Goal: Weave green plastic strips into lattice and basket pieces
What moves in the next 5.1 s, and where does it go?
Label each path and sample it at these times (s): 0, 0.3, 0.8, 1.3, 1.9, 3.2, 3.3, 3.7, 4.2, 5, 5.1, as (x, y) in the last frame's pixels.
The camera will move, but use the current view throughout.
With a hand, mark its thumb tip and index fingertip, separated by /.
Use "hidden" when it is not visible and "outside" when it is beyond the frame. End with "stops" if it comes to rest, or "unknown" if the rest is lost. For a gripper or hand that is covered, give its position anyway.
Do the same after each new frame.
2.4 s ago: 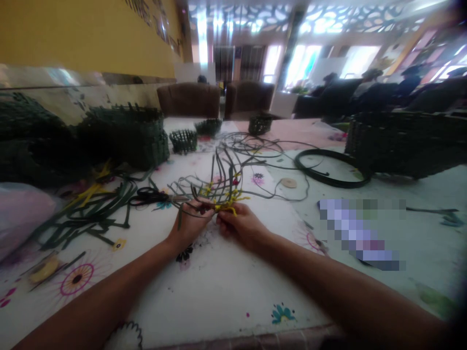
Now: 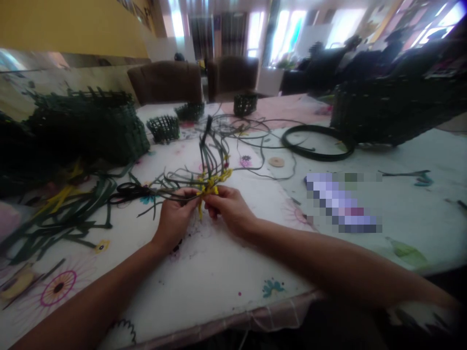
green plastic strip lattice with yellow ties: (204, 178) (205, 177) (206, 178) (206, 178) (207, 178) (200, 190) (202, 190) stops
left hand: (202, 196)/(201, 194) (201, 195)/(198, 192) (202, 196)/(199, 193) (201, 196)/(198, 193) (203, 197)/(200, 195) (198, 210)/(199, 214) (199, 211)/(200, 214) (197, 214)/(199, 216) (198, 214)/(200, 216) (202, 212)/(201, 213) (201, 213)/(202, 211)
right hand: (203, 197)/(208, 201) (204, 197)/(208, 199) (202, 198)/(208, 203) (205, 198)/(212, 200) (204, 197)/(213, 199) (230, 246)/(232, 255) (229, 221)/(230, 231) (208, 208)/(209, 210) (210, 200)/(213, 203) (208, 206)/(211, 210) (208, 204)/(210, 208)

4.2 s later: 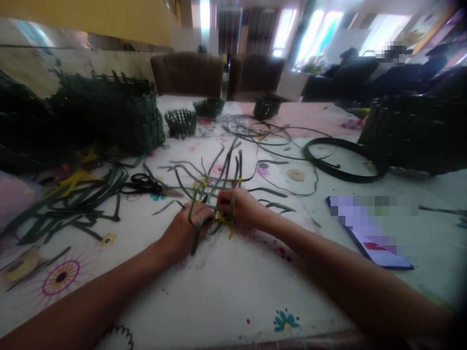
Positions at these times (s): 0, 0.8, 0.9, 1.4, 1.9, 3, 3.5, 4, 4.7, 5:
right hand: (224, 207)/(227, 212) (221, 213)/(223, 218) (221, 211)/(222, 215) (218, 211)/(224, 215) (218, 210)/(221, 214) (214, 212)/(217, 217) (218, 215)/(220, 218) (217, 211)/(214, 213) (213, 213)/(211, 217) (217, 219)/(213, 222)

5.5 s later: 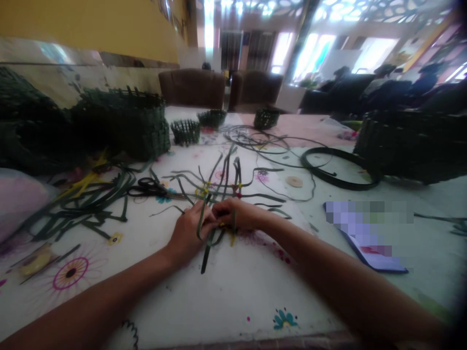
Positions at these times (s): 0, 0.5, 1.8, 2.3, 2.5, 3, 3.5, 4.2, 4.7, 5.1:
left hand: (215, 221)/(214, 225) (213, 220)/(211, 223) (211, 218)/(211, 220) (209, 214)/(212, 215) (208, 210)/(209, 210) (201, 208)/(205, 206) (200, 211)/(206, 210) (188, 219)/(185, 224) (198, 238)/(208, 228) (196, 231)/(191, 236)

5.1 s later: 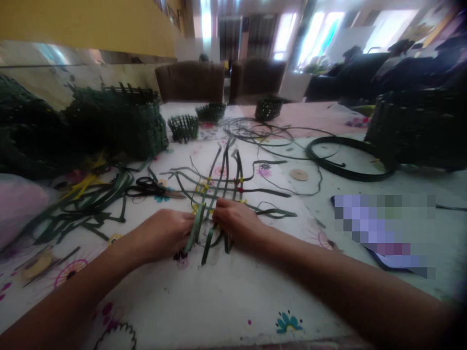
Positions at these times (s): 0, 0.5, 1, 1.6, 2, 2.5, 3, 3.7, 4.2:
green plastic strip lattice with yellow ties: (219, 193) (219, 193) (219, 194) (219, 193) (218, 194) (216, 196) (213, 200) (215, 199) (210, 198)
left hand: (194, 230)/(189, 236) (198, 217)/(202, 219) (200, 218)/(198, 220) (201, 217)/(199, 221) (200, 216)/(199, 221) (200, 222)/(200, 229) (201, 225)/(207, 225) (204, 230)/(217, 229) (205, 231)/(215, 233)
right hand: (219, 221)/(217, 225) (219, 220)/(213, 224) (214, 223)/(216, 225) (210, 233)/(220, 229) (210, 230)/(214, 226) (214, 236)/(220, 231) (221, 214)/(229, 223) (219, 215)/(226, 220) (216, 213)/(217, 216)

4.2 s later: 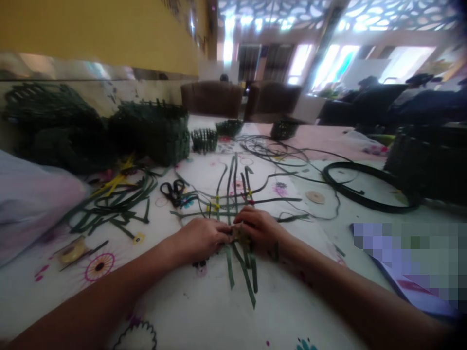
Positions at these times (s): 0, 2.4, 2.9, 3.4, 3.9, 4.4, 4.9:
green plastic strip lattice with yellow ties: (231, 210) hidden hidden (237, 227) (232, 198) (217, 180) (231, 190)
short yellow tie strip: hidden hidden hidden (106, 175) (278, 134) (238, 205) (235, 212)
right hand: (237, 225)/(236, 229) (101, 186)/(101, 188) (100, 185)/(108, 182) (126, 162)/(125, 163) (284, 156)/(282, 152) (247, 212)/(246, 212) (238, 217)/(240, 217)

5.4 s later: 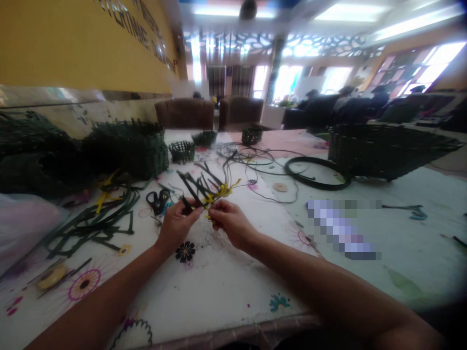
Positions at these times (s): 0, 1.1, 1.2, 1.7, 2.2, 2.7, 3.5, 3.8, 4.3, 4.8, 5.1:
green plastic strip lattice with yellow ties: (208, 191) (213, 193) (214, 194) (217, 196) (212, 192) (207, 192) stops
short yellow tie strip: (208, 210) (199, 220) (198, 221) (200, 217) (202, 213) (204, 209) (203, 206) (204, 207) (206, 206) (203, 206) (211, 202)
left hand: (203, 208)/(201, 205) (206, 216)/(201, 203) (206, 218)/(202, 202) (207, 218)/(206, 202) (206, 212)/(203, 207) (201, 209)/(199, 208) (198, 205)/(197, 203) (200, 207)/(198, 207) (205, 208)/(202, 209) (203, 206)/(195, 193) (205, 216)/(211, 205)
right hand: (208, 211)/(213, 211) (208, 219)/(200, 214) (209, 218)/(203, 218) (214, 217)/(206, 218) (210, 215)/(207, 221) (214, 212)/(206, 207) (211, 211)/(211, 213) (212, 211)/(211, 213) (213, 211)/(207, 216) (212, 208)/(211, 213) (212, 206)/(212, 209)

